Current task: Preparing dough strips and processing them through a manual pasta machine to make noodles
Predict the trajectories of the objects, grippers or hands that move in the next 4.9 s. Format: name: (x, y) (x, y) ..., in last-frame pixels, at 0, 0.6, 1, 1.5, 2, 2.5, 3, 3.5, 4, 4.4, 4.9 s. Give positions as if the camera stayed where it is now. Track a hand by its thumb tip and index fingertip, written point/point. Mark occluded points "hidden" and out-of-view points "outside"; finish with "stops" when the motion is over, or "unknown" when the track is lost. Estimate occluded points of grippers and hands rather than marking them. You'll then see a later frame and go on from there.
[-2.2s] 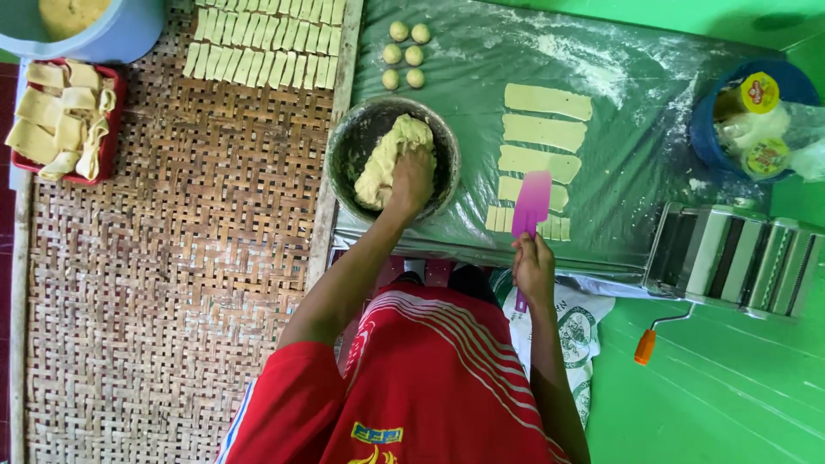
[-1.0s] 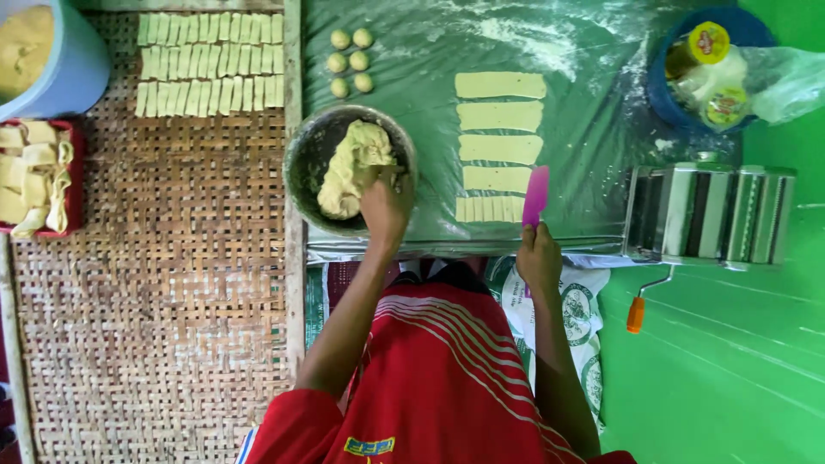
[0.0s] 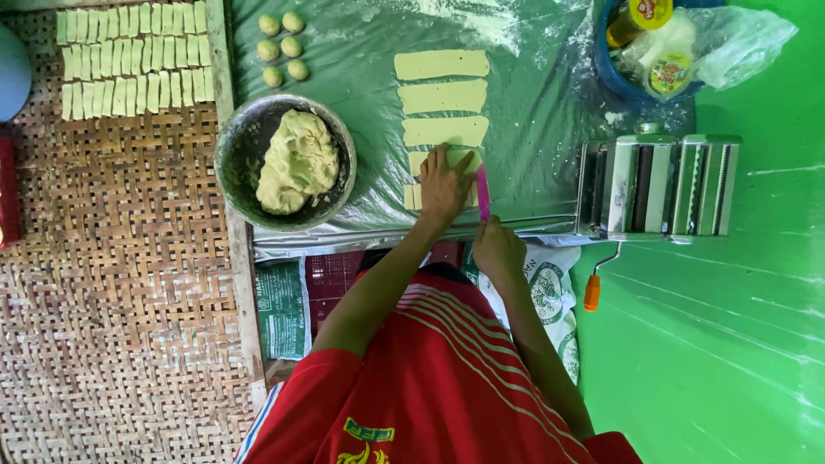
pink plastic knife: (483, 202) (487, 183) (481, 177) (480, 178) (481, 196) (482, 201) (484, 192) (496, 202) (515, 207) (485, 182) (456, 192)
small dough scrap: hidden hidden hidden hidden hidden hidden hidden (478, 161) (464, 163) (328, 175) hidden
left hand: (474, 177)/(472, 157) (467, 166)/(471, 153) (468, 166)/(473, 152) (472, 165)/(472, 152) (473, 166)/(473, 152) (470, 167)/(471, 151) (472, 169)/(472, 153) (479, 171)/(473, 156) (478, 157)/(475, 159) (343, 167)/(337, 166) (323, 170)/(310, 166)
right hand: (483, 225)/(485, 231) (486, 203)/(487, 212) (481, 197)/(483, 208) (477, 200)/(479, 210) (478, 218)/(480, 229) (479, 222)/(482, 231) (482, 217)/(484, 224) (495, 223)/(490, 234) (507, 233)/(497, 243) (487, 214)/(479, 222) (458, 217)/(455, 229)

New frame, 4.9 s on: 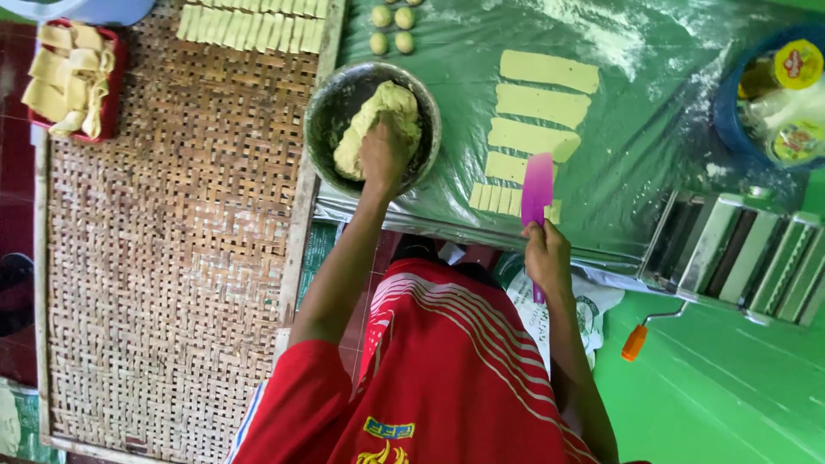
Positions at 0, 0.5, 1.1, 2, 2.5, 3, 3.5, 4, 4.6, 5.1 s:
pink plastic knife: (536, 202) (506, 191) (503, 188) (500, 190) (500, 196) (499, 210) (502, 186) (509, 197) (509, 190) (508, 187)
left hand: (407, 143)/(396, 136) (401, 129)/(403, 126) (479, 193)/(487, 189) (495, 174)/(500, 162) (494, 175)/(498, 160) (496, 172)/(500, 158) (494, 173)/(498, 161) (496, 177)/(500, 159) stops
right hand: (531, 227)/(522, 238) (496, 217)/(496, 228) (494, 212)/(496, 220) (489, 208)/(490, 221) (488, 219)/(492, 230) (491, 232)/(494, 245) (486, 211)/(490, 222) (499, 217)/(500, 229) (501, 211)/(501, 223) (499, 208)/(500, 221)

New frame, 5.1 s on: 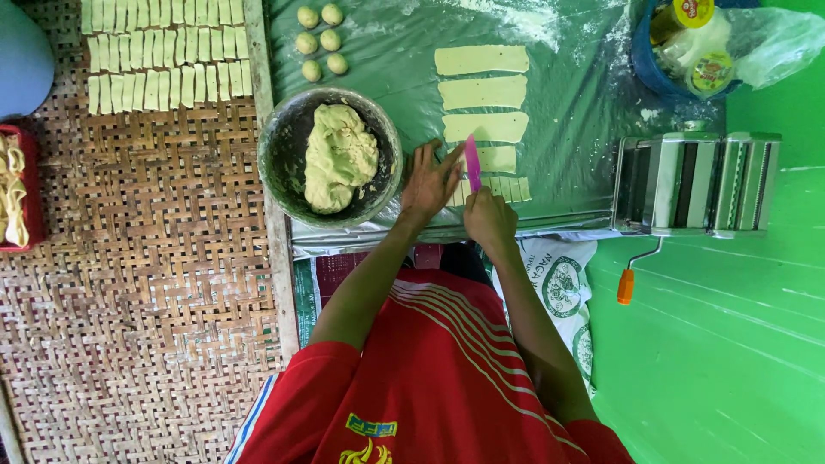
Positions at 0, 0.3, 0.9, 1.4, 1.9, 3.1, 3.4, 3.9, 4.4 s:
pink plastic knife: (473, 173) (474, 173) (477, 189) (478, 192) (477, 181) (485, 177) (484, 176) (485, 181) (489, 195)
left hand: (460, 167)/(464, 148) (465, 169)/(466, 148) (464, 169)/(465, 148) (453, 168)/(461, 143) (460, 172)/(461, 146) (472, 181)/(473, 152) stops
right hand: (471, 194)/(475, 206) (471, 196)/(475, 208) (473, 214)/(480, 225) (476, 216)/(482, 228) (474, 204)/(478, 216) (486, 196)/(489, 208) (484, 194)/(487, 207) (481, 203)/(487, 216) (487, 216)/(491, 231)

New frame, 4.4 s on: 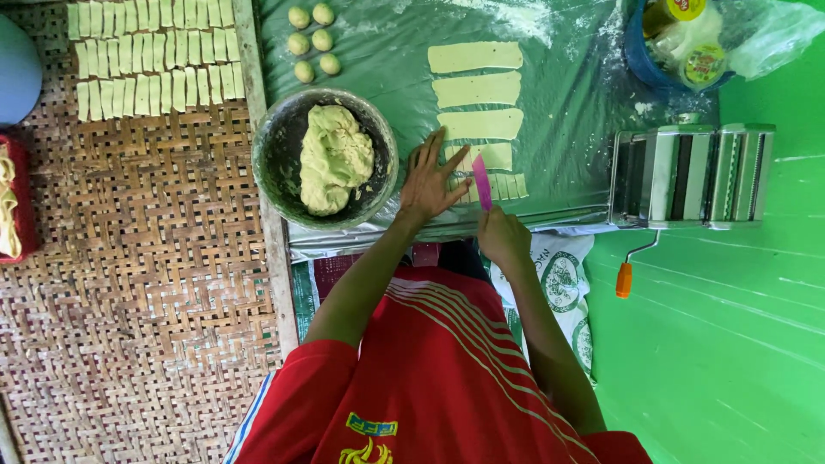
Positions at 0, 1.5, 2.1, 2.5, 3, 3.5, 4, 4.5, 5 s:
pink plastic knife: (483, 191) (486, 168) (487, 177) (487, 183) (489, 188) (488, 196) (491, 182) (506, 164) (507, 154)
left hand: (471, 180)/(469, 146) (475, 173)/(478, 146) (480, 171)/(477, 143) (480, 174)/(476, 144) (480, 174)/(476, 144) (479, 175)/(476, 145) (477, 175)/(475, 144) (476, 173)/(478, 150) (497, 166)/(489, 141)
right hand: (482, 212)/(487, 227) (487, 189)/(491, 199) (484, 197)/(487, 211) (485, 203)/(489, 217) (486, 211)/(488, 224) (487, 220)/(490, 232) (487, 205)/(489, 217) (505, 185)/(507, 196) (509, 177)/(509, 187)

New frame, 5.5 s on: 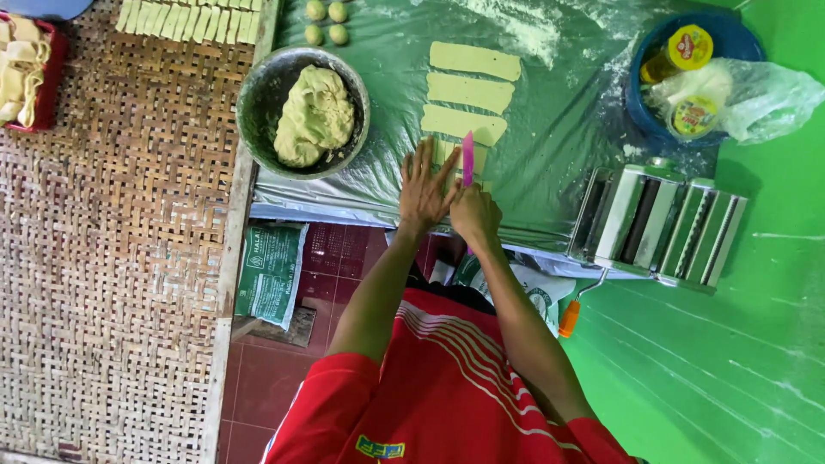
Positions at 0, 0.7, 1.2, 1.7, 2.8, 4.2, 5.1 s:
pink plastic knife: (468, 166) (466, 167) (462, 184) (463, 191) (466, 198) (473, 176) (471, 183)
right hand: (459, 189)/(464, 200) (452, 180)/(457, 199) (447, 210)/(445, 233) (453, 216)/(451, 236) (458, 223)/(461, 242) (465, 195)/(468, 211) (458, 209)/(461, 225)

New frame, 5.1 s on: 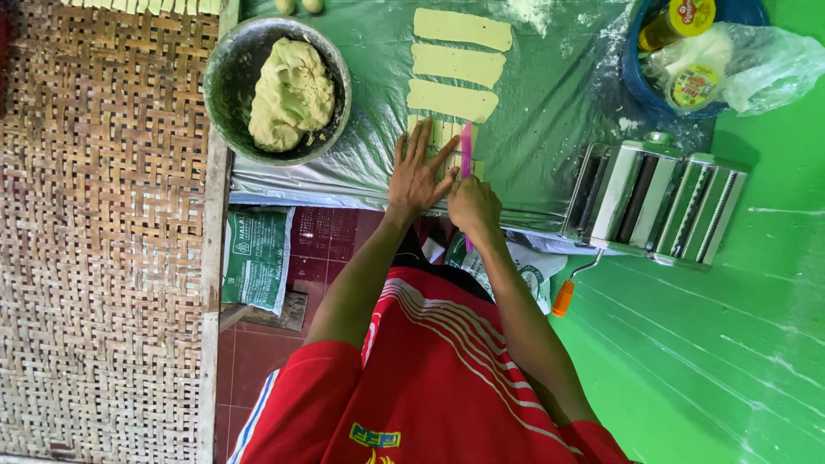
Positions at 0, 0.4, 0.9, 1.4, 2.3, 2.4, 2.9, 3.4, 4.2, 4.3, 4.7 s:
pink plastic knife: (467, 160) (466, 176) (469, 150) (488, 154) (474, 154) (474, 153) (473, 155) (474, 173) (479, 159) (483, 160) (502, 174)
right hand: (454, 188)/(457, 205) (460, 198)/(462, 218) (455, 172)/(461, 187) (480, 176)/(481, 193) (468, 175)/(471, 187) (468, 175)/(470, 187) (463, 182)/(466, 197) (466, 197)/(469, 210) (465, 188)/(470, 198) (470, 186)/(475, 195) (490, 196)/(488, 211)

